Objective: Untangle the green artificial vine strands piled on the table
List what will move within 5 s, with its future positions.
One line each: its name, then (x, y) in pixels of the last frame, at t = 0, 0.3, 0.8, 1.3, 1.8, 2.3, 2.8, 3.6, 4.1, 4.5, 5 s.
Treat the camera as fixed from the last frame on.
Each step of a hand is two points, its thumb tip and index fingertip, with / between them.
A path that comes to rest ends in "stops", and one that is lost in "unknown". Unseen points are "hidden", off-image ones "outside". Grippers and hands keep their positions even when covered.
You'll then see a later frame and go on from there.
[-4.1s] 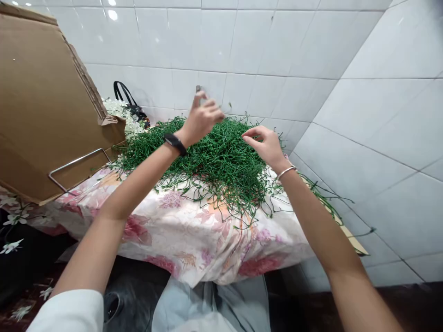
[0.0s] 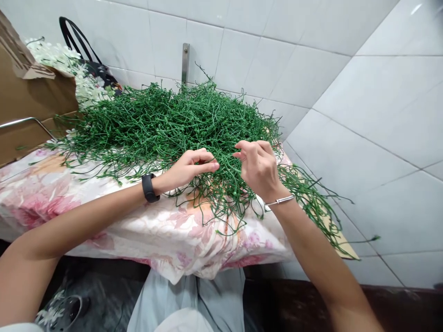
green artificial vine sprig: (223, 164) (219, 166) (216, 165) (213, 160) (206, 159) (216, 158) (221, 154) (218, 155) (217, 158) (219, 165) (225, 164)
left hand: (219, 167)/(210, 174) (216, 164)/(210, 170) (222, 173)/(210, 177) (217, 162)/(213, 166) (209, 155)/(207, 164) (212, 156)/(218, 158) (218, 164)/(219, 156) (214, 157)/(216, 154) (214, 160)/(215, 159) (214, 165)/(212, 164) (219, 163)/(217, 168)
right hand: (243, 151)/(235, 146) (266, 136)/(267, 132) (224, 165)/(214, 153) (220, 169)/(216, 154) (272, 141)/(271, 129) (231, 155)/(228, 136) (231, 149)/(227, 145) (221, 159)/(217, 147) (223, 159)/(221, 146) (231, 158)/(223, 143) (244, 154)/(230, 151)

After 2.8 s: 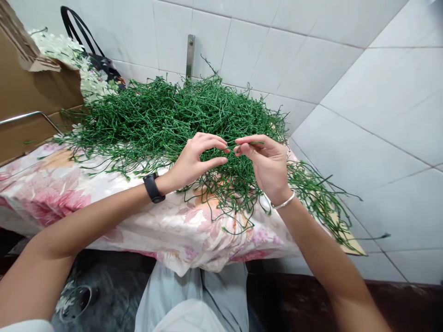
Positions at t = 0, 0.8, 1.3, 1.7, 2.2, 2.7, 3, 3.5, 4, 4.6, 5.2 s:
green artificial vine sprig: (231, 150) (228, 151) (227, 155) (229, 161) (235, 161) (236, 157) (236, 158) (222, 167) (221, 156) (237, 160) (240, 160)
left hand: (228, 161)/(229, 152) (225, 153)/(226, 150) (224, 156)/(225, 156) (224, 161)/(221, 161) (229, 160)/(227, 164) (228, 160)/(224, 165) (229, 163)/(225, 168) (225, 164)/(222, 171) (223, 151)/(225, 156) (230, 162)/(225, 168) (234, 165)/(231, 173)
right hand: (243, 145)/(238, 141) (231, 155)/(227, 143) (235, 155)/(232, 143) (241, 155)/(234, 139) (255, 151)/(241, 147) (254, 149)/(245, 146) (252, 158)/(260, 140) (297, 136)/(312, 140) (263, 143)/(260, 128) (245, 148)/(252, 140) (253, 154)/(267, 150)

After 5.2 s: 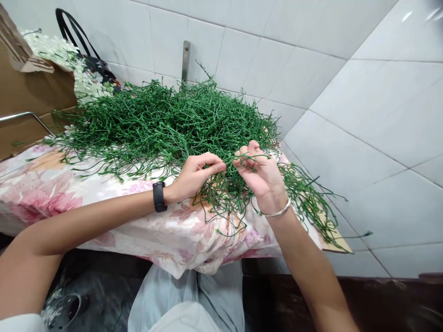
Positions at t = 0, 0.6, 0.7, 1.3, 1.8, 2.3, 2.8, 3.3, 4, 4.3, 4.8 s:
green artificial vine sprig: (233, 161) (220, 160) (216, 158) (222, 158) (227, 169) (231, 165) (230, 163) (211, 166) (214, 160) (218, 162) (219, 165)
left hand: (227, 166)/(224, 174) (215, 155)/(216, 160) (216, 153)/(216, 157) (221, 159)/(218, 165) (224, 170)/(218, 179) (224, 167)/(216, 177) (222, 169)/(211, 179) (214, 157)/(210, 168) (213, 155)/(209, 164) (216, 162)/(209, 174) (218, 163)/(208, 176)
right hand: (245, 156)/(258, 151) (317, 129)/(337, 122) (284, 137)/(291, 125) (223, 167)/(220, 150) (233, 160)/(233, 164) (238, 144)/(251, 162) (236, 140)/(229, 151) (249, 150)/(245, 141) (218, 161)/(226, 147) (221, 160)/(221, 152) (235, 132)/(239, 154)

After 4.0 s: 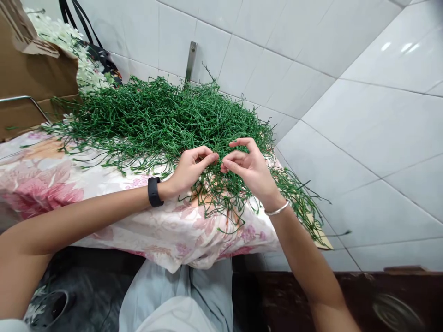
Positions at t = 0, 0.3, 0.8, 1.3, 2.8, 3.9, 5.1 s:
green artificial vine sprig: (220, 160) (224, 162) (225, 165) (230, 164) (227, 164) (213, 158) (228, 165)
left hand: (220, 155)/(214, 163) (223, 162)/(215, 173) (225, 163)/(214, 175) (228, 169)/(218, 179) (229, 167)/(219, 174) (219, 156)/(211, 164) (228, 162)/(218, 179)
right hand: (225, 161)/(232, 148) (228, 160)/(227, 152) (244, 135)/(245, 156) (265, 128)/(243, 155) (235, 158)/(228, 163) unknown

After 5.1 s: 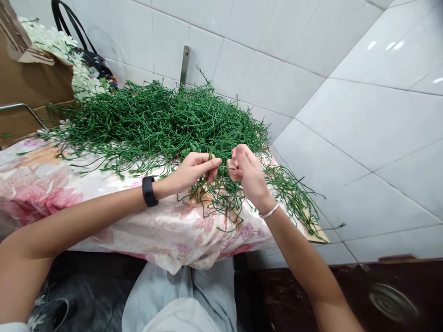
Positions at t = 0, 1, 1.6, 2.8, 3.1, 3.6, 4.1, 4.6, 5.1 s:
green artificial vine sprig: (224, 164) (219, 164) (243, 115) (262, 46) (251, 41) (210, 132) (214, 158) (215, 162) (218, 161)
left hand: (224, 162)/(215, 178) (222, 157)/(225, 179) (220, 133)/(227, 133) (241, 116)/(258, 112) (239, 138)/(245, 134) (213, 146)/(217, 139) (220, 158)/(218, 154) (219, 160)/(216, 157) (218, 158)/(220, 161)
right hand: (238, 145)/(238, 160) (228, 158)/(224, 154) (250, 104)/(248, 113) outside/(268, 16) (245, 18)/(238, 35) (229, 124)/(224, 125) (217, 161)/(218, 157) (219, 161)/(218, 158) (226, 154)/(222, 162)

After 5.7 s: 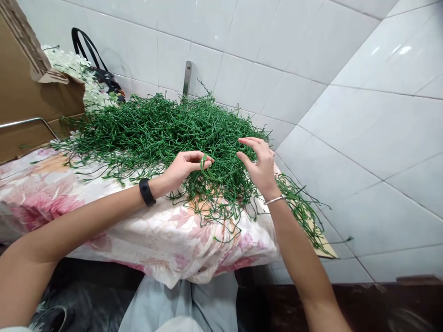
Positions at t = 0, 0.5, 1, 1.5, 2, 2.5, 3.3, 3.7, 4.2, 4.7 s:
green artificial vine sprig: (205, 165) (204, 162) (208, 145) (208, 157) (215, 160) (213, 157) (207, 156) (212, 156) (220, 157) (224, 155)
left hand: (213, 164)/(211, 163) (214, 160)/(211, 159) (200, 148)/(198, 147) (210, 156)/(207, 155) (214, 167)/(209, 170) (208, 163)/(202, 172) (208, 161)/(202, 160) (211, 162)/(205, 164) (218, 166)/(211, 171) (217, 160)/(209, 165)
right hand: (236, 153)/(236, 143) (215, 166)/(215, 165) (247, 149)/(244, 142) (213, 167)/(212, 162) (221, 164)/(218, 167) (248, 153)/(237, 154) (227, 177)/(222, 176) (212, 172)/(214, 167) (227, 158)/(227, 166) (232, 153)/(227, 159)

